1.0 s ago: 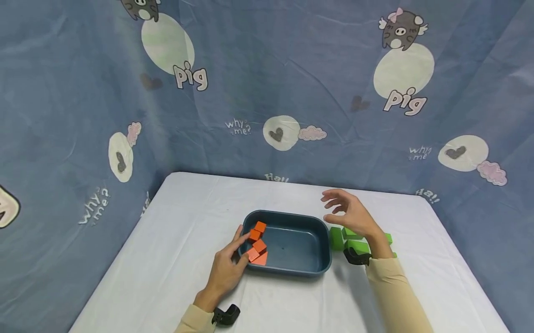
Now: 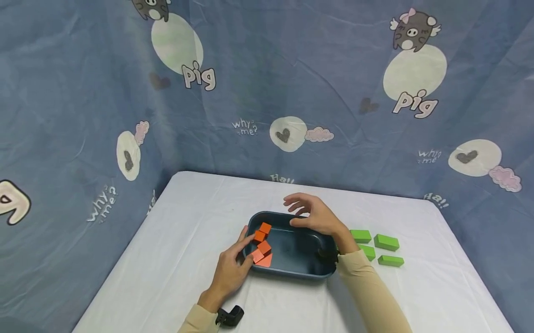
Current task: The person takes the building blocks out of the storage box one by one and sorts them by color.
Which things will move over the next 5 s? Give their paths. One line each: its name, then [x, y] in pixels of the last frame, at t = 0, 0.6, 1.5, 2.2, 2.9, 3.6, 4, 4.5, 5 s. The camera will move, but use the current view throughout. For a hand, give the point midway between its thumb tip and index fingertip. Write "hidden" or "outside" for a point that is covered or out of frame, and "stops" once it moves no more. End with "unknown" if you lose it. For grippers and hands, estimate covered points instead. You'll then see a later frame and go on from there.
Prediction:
orange cube block: [265, 228] [265, 228] [265, 228] [266, 231] [270, 237] [272, 235] [285, 223] [310, 221] [335, 225]
right hand: [280, 211] [263, 217] [256, 226] [258, 234] [260, 241] [263, 237] [274, 226] [298, 223] [322, 227]

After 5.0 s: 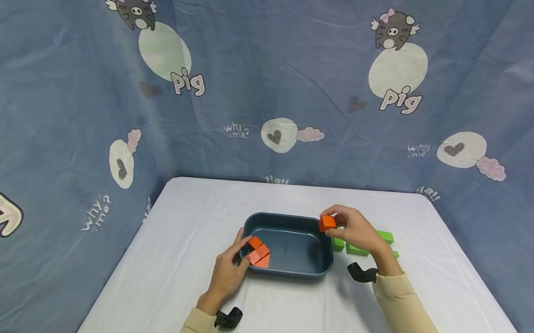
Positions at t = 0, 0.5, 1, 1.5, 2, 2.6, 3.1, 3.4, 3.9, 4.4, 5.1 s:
orange cube block: [327, 223] [344, 237] [345, 252] [344, 268] [341, 272] stops
right hand: [314, 225] [330, 238] [332, 253] [331, 268] [329, 272] [334, 260] [336, 235] [326, 228] [304, 217] [287, 210] [263, 218]

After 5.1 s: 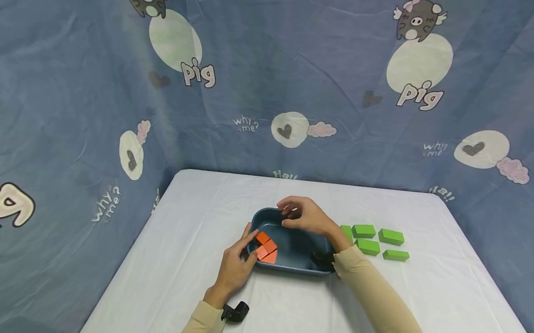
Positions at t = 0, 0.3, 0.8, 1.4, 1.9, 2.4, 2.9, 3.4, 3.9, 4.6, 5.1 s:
orange cube block: [263, 238] [263, 238] [263, 238] [268, 240] [271, 241] [273, 234] [287, 223] [309, 219] [342, 225] [370, 243] [374, 260]
right hand: [272, 215] [262, 223] [256, 234] [262, 238] [263, 241] [264, 238] [276, 224] [297, 221] [328, 227] [354, 241] [359, 259]

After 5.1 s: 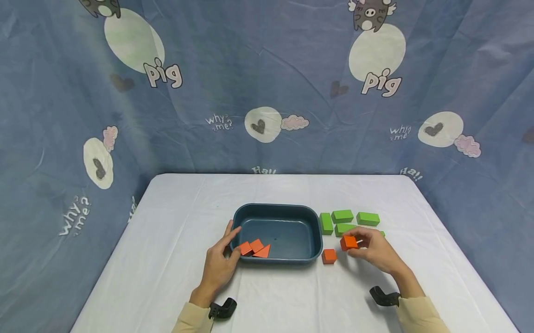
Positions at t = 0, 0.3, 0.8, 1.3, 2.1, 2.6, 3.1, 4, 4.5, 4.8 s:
orange cube block: [349, 243] [349, 253] [349, 256] stops
right hand: [336, 244] [337, 254] [336, 257] [335, 254] [315, 223] [294, 213] [274, 211] [251, 227] [245, 243] [246, 248]

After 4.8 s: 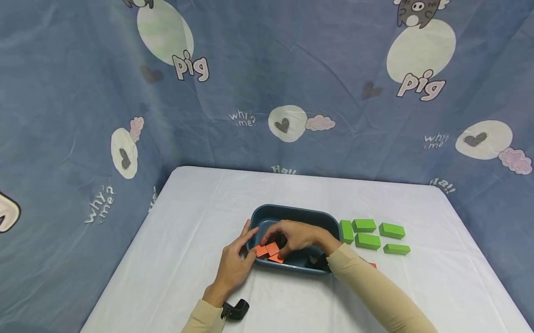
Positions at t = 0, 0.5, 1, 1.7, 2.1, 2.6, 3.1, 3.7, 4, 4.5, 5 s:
orange cube block: [272, 249] [279, 248] [285, 247] [293, 249] [294, 242] [307, 228] [327, 225] [359, 227] [369, 231] [387, 244] [396, 256]
orange triangular block: [277, 258] [279, 258] [284, 258] [289, 258] stops
right hand: [263, 250] [268, 253] [274, 253] [286, 252] [287, 245] [297, 230] [316, 227] [346, 230] [357, 233] [374, 245] [381, 255]

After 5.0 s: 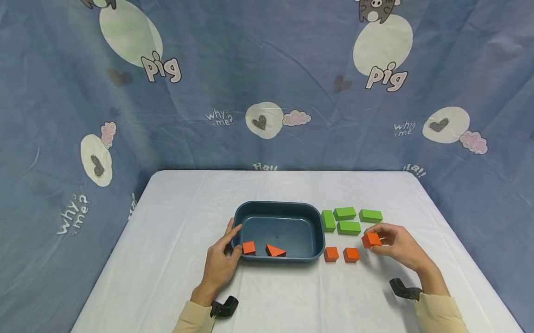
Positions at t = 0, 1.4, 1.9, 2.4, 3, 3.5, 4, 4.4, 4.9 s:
orange cube block: [371, 240] [370, 253] stops
right hand: [358, 241] [358, 253] [359, 238] [346, 223] [325, 214] [302, 210] [283, 206] [274, 207] [264, 216]

